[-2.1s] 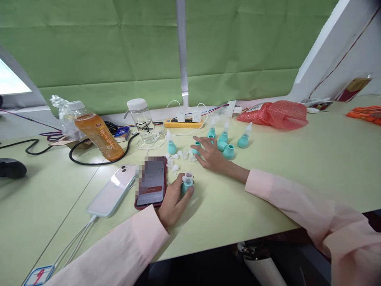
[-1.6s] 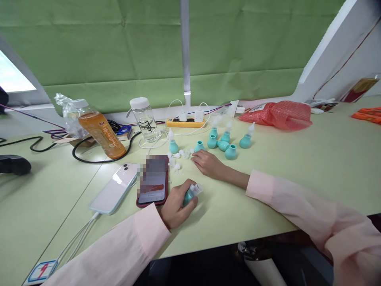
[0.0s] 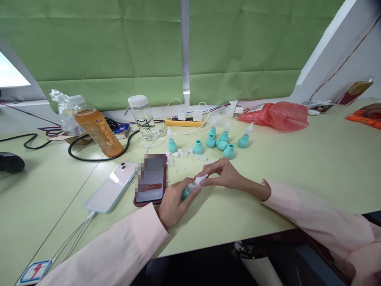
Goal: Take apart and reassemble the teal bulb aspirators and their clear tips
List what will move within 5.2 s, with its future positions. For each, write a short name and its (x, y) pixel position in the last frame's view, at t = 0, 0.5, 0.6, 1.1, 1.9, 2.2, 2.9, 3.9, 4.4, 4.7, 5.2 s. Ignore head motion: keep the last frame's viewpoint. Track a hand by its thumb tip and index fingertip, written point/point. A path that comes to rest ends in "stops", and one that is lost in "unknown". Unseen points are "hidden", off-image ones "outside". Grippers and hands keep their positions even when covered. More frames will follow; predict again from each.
teal aspirator bulb: (186, 193) (188, 194) (188, 193) (189, 195) (186, 191) (242, 144) hidden (245, 150) stops
translucent pointed tip: (201, 180) (202, 183) (201, 182) (201, 182) (199, 177) (254, 126) hidden (252, 135) stops
clear plastic connector: (201, 158) (201, 158) (201, 158) (201, 158) (201, 158) (201, 158) (201, 158) hidden hidden hidden (200, 186)
left hand: (199, 189)/(199, 188) (200, 192)/(199, 189) (199, 191)/(198, 189) (199, 192)/(197, 186) (197, 188)/(196, 174) (194, 188)/(196, 175) (194, 191)/(200, 187) (196, 194)/(202, 195) (195, 193)/(201, 193) (189, 179)/(189, 173) (193, 182)/(196, 180)
right hand: (202, 186)/(195, 177) (204, 189)/(195, 181) (202, 187)/(194, 181) (200, 187)/(193, 180) (200, 179)/(196, 174) (255, 116)/(254, 125) (225, 140)/(223, 137) (193, 167)/(183, 166) (186, 166)/(186, 168) (189, 168)/(191, 167) (192, 174)/(194, 171)

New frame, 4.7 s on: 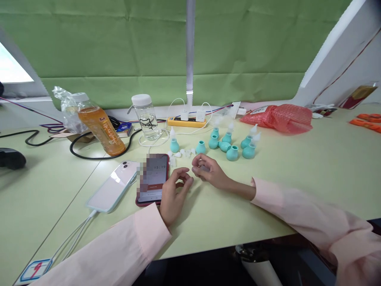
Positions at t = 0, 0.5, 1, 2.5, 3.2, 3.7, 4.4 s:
teal aspirator bulb: (201, 148) (201, 148) (201, 148) (201, 148) (201, 149) (206, 179) (213, 179)
clear plastic connector: hidden (203, 187) (204, 188) (209, 187) (193, 177) (187, 171) (196, 179)
left hand: (192, 180)/(192, 173) (196, 183)/(199, 181) (200, 186)/(203, 181) (199, 194)/(207, 188) (193, 183)/(192, 172) (189, 176)/(187, 166) (196, 181)/(197, 174)
right hand: (193, 169)/(194, 168) (195, 175)/(197, 172) (197, 166)/(194, 173) (193, 163)/(185, 179) (201, 157)/(196, 150) (205, 181)/(199, 170) (208, 183)/(205, 176)

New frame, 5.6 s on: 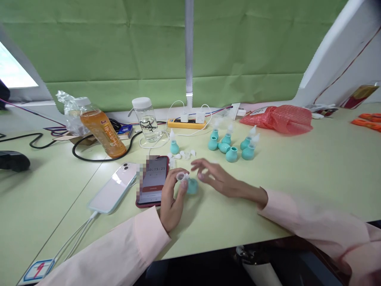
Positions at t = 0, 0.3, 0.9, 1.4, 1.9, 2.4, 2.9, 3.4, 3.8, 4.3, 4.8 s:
teal aspirator bulb: (192, 186) (186, 195) (187, 195) (188, 194) (190, 201) (200, 176) (202, 151) stops
translucent pointed tip: hidden hidden hidden (201, 180) (201, 187) (206, 154) (204, 138) stops
clear plastic connector: (182, 177) (191, 184) (196, 186) (196, 186) (196, 193) (204, 162) (203, 143) stops
left hand: (186, 180)/(191, 178) (194, 187)/(197, 185) (200, 189)/(200, 189) (201, 190)/(201, 193) (200, 197)/(202, 189) (195, 189)/(192, 168) (199, 196)/(206, 196) (200, 199)/(207, 202) (198, 193)/(202, 194) (197, 185)/(198, 183) (197, 188)/(198, 187)
right hand: (196, 175)/(190, 166) (198, 154)/(190, 152) (196, 152)/(192, 152) (205, 183)/(203, 178) (204, 188)/(209, 186) (205, 150)/(208, 151) (202, 137)/(205, 139) (182, 173)/(178, 170) (185, 173)/(185, 176) (197, 181)/(196, 181) (212, 168)/(206, 166)

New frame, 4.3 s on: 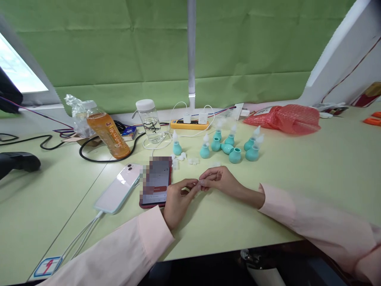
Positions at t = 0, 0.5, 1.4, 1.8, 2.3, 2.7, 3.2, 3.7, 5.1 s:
clear plastic connector: (215, 164) (213, 167) (202, 184) stops
left hand: (200, 186)/(201, 184) (200, 189)/(201, 188) (199, 185)/(201, 181) (199, 186)/(203, 180) (196, 187)/(203, 177) (195, 189)/(203, 179) (196, 190)/(204, 180) (195, 190)/(205, 181) (198, 183)/(201, 174)
right hand: (200, 182)/(199, 183) (215, 169)/(209, 167) (205, 188)/(199, 178) (204, 188)/(200, 179) (205, 185)/(199, 177) (205, 184)/(199, 176) (205, 184)/(200, 176) (204, 184)/(200, 176) (204, 189)/(204, 176)

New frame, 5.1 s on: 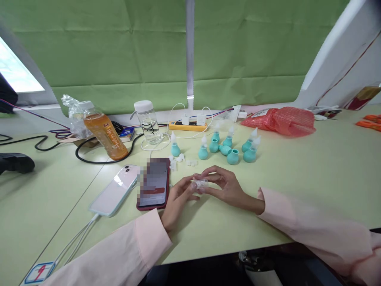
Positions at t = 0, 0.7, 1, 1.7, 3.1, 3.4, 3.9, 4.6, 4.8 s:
teal aspirator bulb: (233, 157) (231, 155) (229, 161) (222, 169) (210, 202) (209, 198) (208, 200) (193, 197) (190, 198)
clear plastic connector: (201, 186) (195, 190) (195, 186) (192, 188) (195, 200) (196, 201) (197, 202) (185, 181) (193, 187)
left hand: (196, 185)/(199, 175) (199, 191)/(193, 192) (198, 186)/(200, 181) (202, 190)/(200, 190) (189, 186)/(194, 198) (193, 188)/(190, 211) (196, 191)/(192, 210) (190, 187)/(191, 183) (197, 190)/(196, 189)
right hand: (202, 191)/(202, 178) (228, 156)/(231, 144) (230, 167)/(227, 157) (225, 176)/(218, 163) (213, 199)/(204, 197) (206, 205)/(204, 199) (205, 218)/(201, 207) (202, 200)/(193, 180) (210, 159)/(210, 153)

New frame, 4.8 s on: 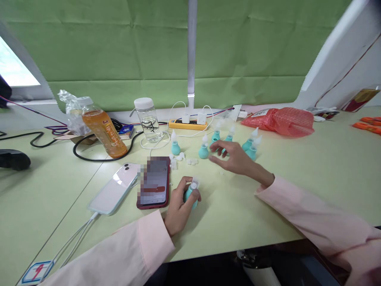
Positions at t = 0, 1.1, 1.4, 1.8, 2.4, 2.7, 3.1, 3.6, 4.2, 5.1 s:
teal aspirator bulb: (190, 196) (195, 202) (192, 199) (188, 193) (190, 196) (190, 198) (193, 202) (194, 203) (192, 203) (274, 133)
translucent pointed tip: hidden hidden hidden (196, 159) (206, 182) (206, 185) (206, 188) (203, 190) (204, 190) (291, 120)
clear plastic connector: (194, 185) (202, 195) (200, 191) (196, 184) (199, 188) (199, 190) (200, 193) (199, 195) (200, 194) (284, 124)
left hand: (198, 189)/(197, 187) (207, 199)/(203, 207) (205, 195)/(201, 206) (201, 186)/(200, 191) (203, 192)/(204, 196) (203, 194)/(203, 190) (201, 195)/(202, 187) (200, 196)/(201, 187) (202, 196)/(203, 187) (203, 199)/(211, 189)
right hand: (211, 157)/(212, 152) (182, 164)/(177, 157) (181, 159)/(180, 157) (197, 158)/(196, 157) (210, 183)/(210, 178) (211, 188)/(206, 180) (210, 189)/(207, 185) (207, 188)/(210, 190) (208, 188)/(210, 190) (299, 114)/(300, 114)

